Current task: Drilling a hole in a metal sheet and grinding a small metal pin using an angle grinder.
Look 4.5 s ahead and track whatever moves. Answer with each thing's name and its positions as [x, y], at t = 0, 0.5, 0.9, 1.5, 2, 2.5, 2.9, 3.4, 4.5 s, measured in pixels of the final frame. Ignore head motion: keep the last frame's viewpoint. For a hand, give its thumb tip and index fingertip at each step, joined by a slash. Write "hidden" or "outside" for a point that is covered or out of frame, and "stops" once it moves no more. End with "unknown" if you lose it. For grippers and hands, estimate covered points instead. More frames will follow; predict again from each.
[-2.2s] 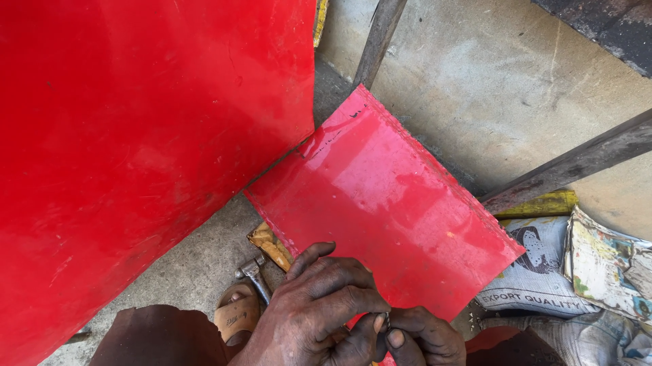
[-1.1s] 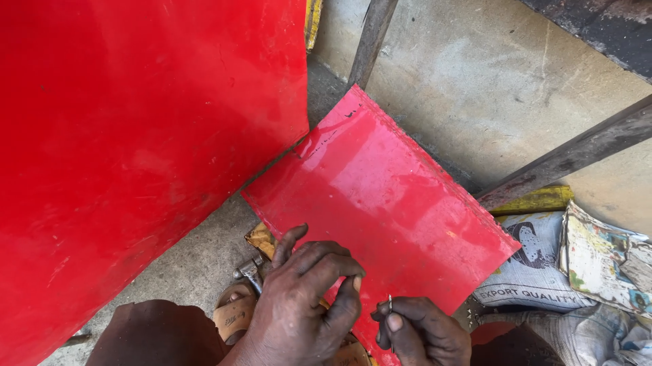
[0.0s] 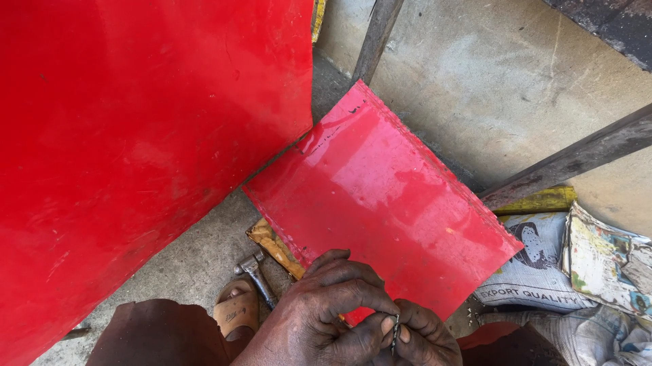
small metal drill bit: [395, 331] [385, 325] [387, 323] [391, 320] [393, 317] [397, 305] [396, 307] [395, 308] [396, 300]
left hand: [384, 333]/[388, 323] [372, 323]/[378, 311] [381, 313]/[377, 287] [377, 296]/[376, 278] [386, 327]/[394, 310] [393, 322]/[393, 306] [392, 323]/[389, 310] [389, 324]/[392, 309] [387, 314]/[389, 297]
right hand: [402, 335]/[384, 323] [392, 324]/[377, 324] [385, 314]/[374, 302] [391, 308]/[392, 303] [403, 322]/[388, 318] [392, 330]/[390, 318] [388, 327]/[390, 320] [388, 324]/[387, 323] [388, 322]/[390, 311]

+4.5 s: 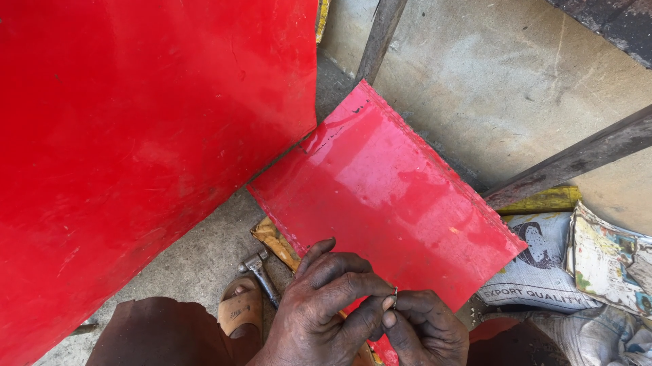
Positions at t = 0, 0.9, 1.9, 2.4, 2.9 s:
small metal drill bit: [395, 299] hidden [533, 236] [473, 228] [462, 233]
left hand: [386, 312]/[388, 296] [391, 307]/[386, 284] [185, 331]/[196, 334] [172, 331]/[187, 326] [120, 347]/[148, 331]
right hand: [388, 321]/[390, 310] [390, 307]/[389, 288] [542, 228]/[574, 202] [474, 234]/[485, 211] [458, 244]/[463, 228]

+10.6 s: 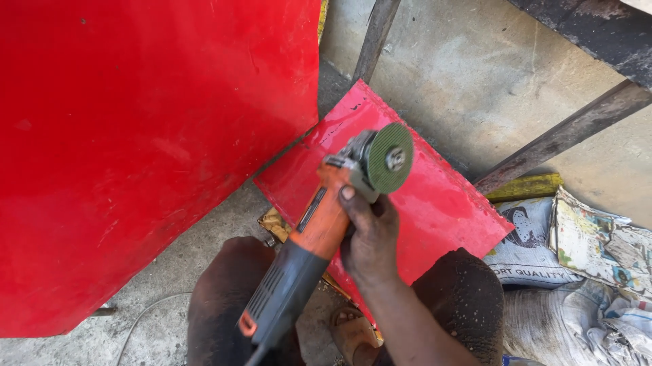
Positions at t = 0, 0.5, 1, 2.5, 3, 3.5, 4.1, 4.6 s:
orange and black angle grinder: [321, 229] [384, 257] [363, 231] [369, 241] [366, 233] [350, 224] [345, 224] [363, 253]
left hand: [290, 307]/[269, 273] [402, 308]/[399, 260] [371, 247]/[375, 222] [378, 234]/[380, 223] [371, 228]/[377, 221] [363, 220]/[357, 205] [360, 230]/[357, 210] [370, 254]/[376, 239]
right hand: [347, 196]/[349, 176] [412, 239]/[413, 213] [393, 283]/[376, 262] [370, 357]/[375, 321] [368, 356]/[358, 323] [362, 333]/[369, 313] [363, 325]/[349, 303] [372, 353]/[362, 319]

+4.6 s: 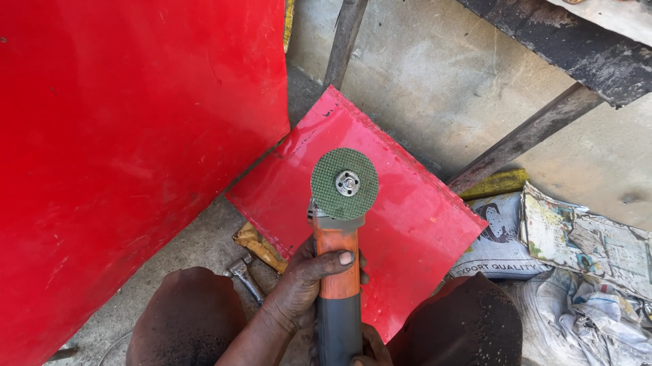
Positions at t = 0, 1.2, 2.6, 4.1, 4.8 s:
small metal drill bit: hidden [385, 277] [376, 289] hidden [327, 324]
orange and black angle grinder: [338, 259] [293, 267] [289, 265] [290, 260] [283, 257]
left hand: [345, 261]/[350, 244] [306, 264]/[305, 250] [306, 270]/[302, 254] [299, 251]/[300, 247] [290, 241]/[293, 238]
right hand: [355, 359]/[343, 325] [389, 290]/[380, 276] [380, 297]/[364, 286] [344, 336]/[335, 323] [328, 337]/[317, 326]

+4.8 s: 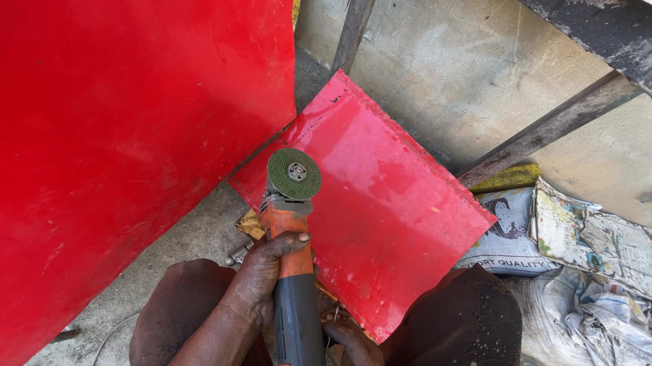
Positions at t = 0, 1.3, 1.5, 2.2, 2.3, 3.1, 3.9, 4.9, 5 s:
small metal drill bit: [333, 321] [336, 319] [335, 320] [382, 265] [380, 259] [375, 243] [369, 250] [358, 240] [358, 240]
orange and black angle grinder: [291, 254] [294, 250] [296, 253] [302, 265] [302, 265] [307, 267] [305, 267] [306, 272] [307, 272]
left hand: [299, 239]/[301, 234] [301, 234]/[307, 232] [305, 239]/[306, 230] [319, 274]/[316, 246] [319, 277]/[316, 243] [327, 287]/[318, 248] [324, 288]/[318, 244] [328, 293]/[318, 248] [328, 292]/[317, 248]
right hand: [334, 335]/[323, 323] [334, 335]/[324, 326] [321, 342]/[319, 332] [380, 278]/[388, 252] [378, 271]/[379, 249] [379, 258]/[375, 248] [375, 268]/[377, 253] [372, 257]/[368, 244] [372, 256]/[369, 245]

